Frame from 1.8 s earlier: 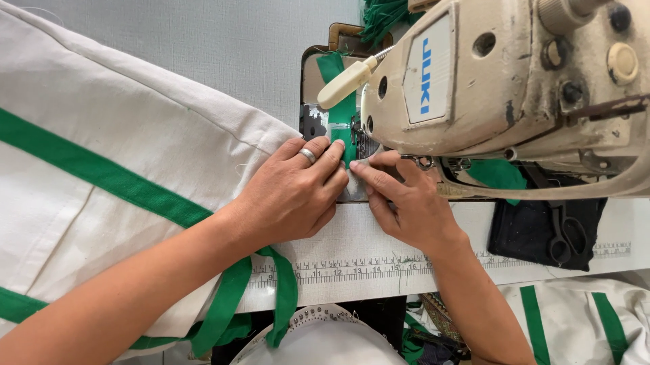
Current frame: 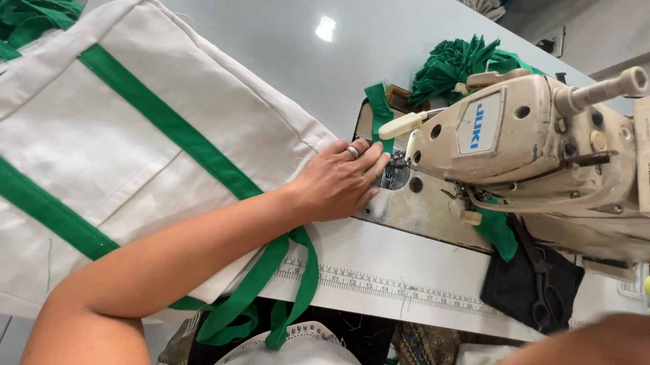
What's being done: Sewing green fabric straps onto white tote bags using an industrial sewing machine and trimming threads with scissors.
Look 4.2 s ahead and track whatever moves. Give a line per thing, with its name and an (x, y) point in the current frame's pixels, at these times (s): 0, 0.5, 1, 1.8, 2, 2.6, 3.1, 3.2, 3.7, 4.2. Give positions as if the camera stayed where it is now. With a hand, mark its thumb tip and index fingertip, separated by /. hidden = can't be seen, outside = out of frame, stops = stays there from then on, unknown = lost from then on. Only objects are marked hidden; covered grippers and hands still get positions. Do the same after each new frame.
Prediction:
black scissors: (538, 272) (538, 272) (538, 272) (538, 272) (538, 272) (540, 271) (536, 317) (505, 324) (397, 273) (391, 286)
green fabric strip: (382, 120) (374, 119) (368, 121) (381, 126) (386, 124) (371, 133) (377, 158) (376, 167) (380, 169) (370, 178)
left hand: (376, 191)/(386, 155) (375, 180)/(374, 144) (370, 173)/(359, 170) (366, 170)/(374, 158) (365, 169)/(382, 152) (358, 160)/(354, 162) (363, 189)/(358, 174) (365, 186)/(358, 175) (362, 186)/(357, 185) (352, 202)/(348, 198)

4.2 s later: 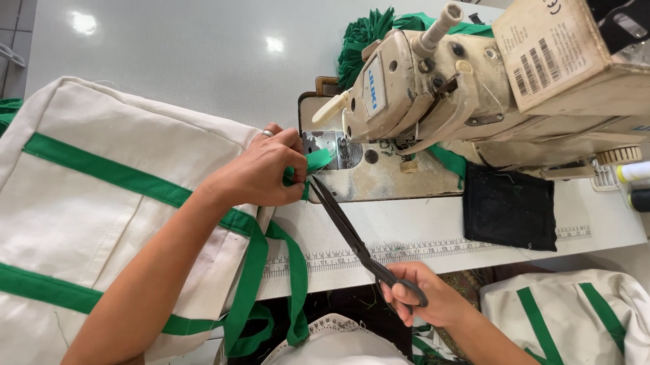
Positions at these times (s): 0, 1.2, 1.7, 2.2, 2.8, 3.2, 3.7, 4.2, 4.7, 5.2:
black scissors: (364, 253) (342, 255) (343, 250) (342, 253) (342, 249) (367, 266) (490, 254) (504, 193) stops
green fabric strip: (311, 165) (286, 164) (291, 161) (286, 145) (304, 177) (309, 196) (395, 235) (412, 191) (409, 189) (396, 191)
left hand: (302, 192)/(298, 189) (285, 169)/(298, 149) (299, 172)/(315, 155) (292, 147)/(299, 141) (299, 177)/(301, 168) (302, 194)/(308, 190) (377, 228)/(386, 234) (389, 217)/(391, 195) (341, 163)/(330, 160) (319, 141)/(317, 141)
right hand: (395, 288)/(388, 298) (379, 292)/(359, 303) (369, 300)/(357, 304) (385, 289)/(364, 308) (374, 299)/(354, 305) (399, 320)/(384, 325) (490, 300)/(487, 296) (509, 223)/(514, 210) (423, 206)/(420, 192) (400, 182)/(406, 183)

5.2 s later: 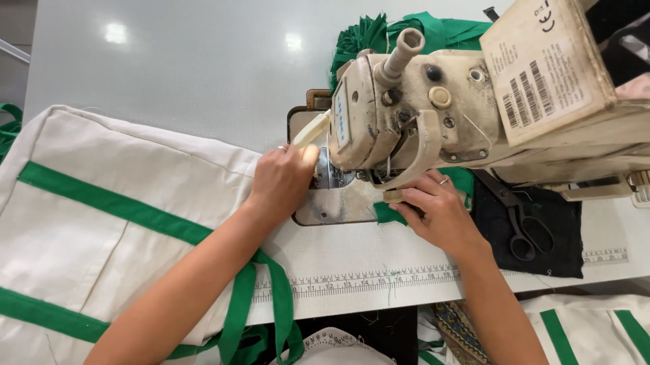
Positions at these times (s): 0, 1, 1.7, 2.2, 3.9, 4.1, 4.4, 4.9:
green fabric strip: (389, 212) (342, 210) (341, 201) (340, 207) hidden (354, 180) (350, 198) (344, 206)
left hand: (308, 158)/(307, 158) (331, 203)/(334, 197) (327, 198)/(327, 187) (330, 204)/(333, 195) (341, 153)/(340, 137) (361, 179)/(357, 174) (343, 201)/(346, 196) (338, 209)/(341, 202)
right hand: (395, 202)/(400, 203) (358, 212)/(347, 203) (355, 219)/(357, 187) (353, 207)/(354, 188) unknown

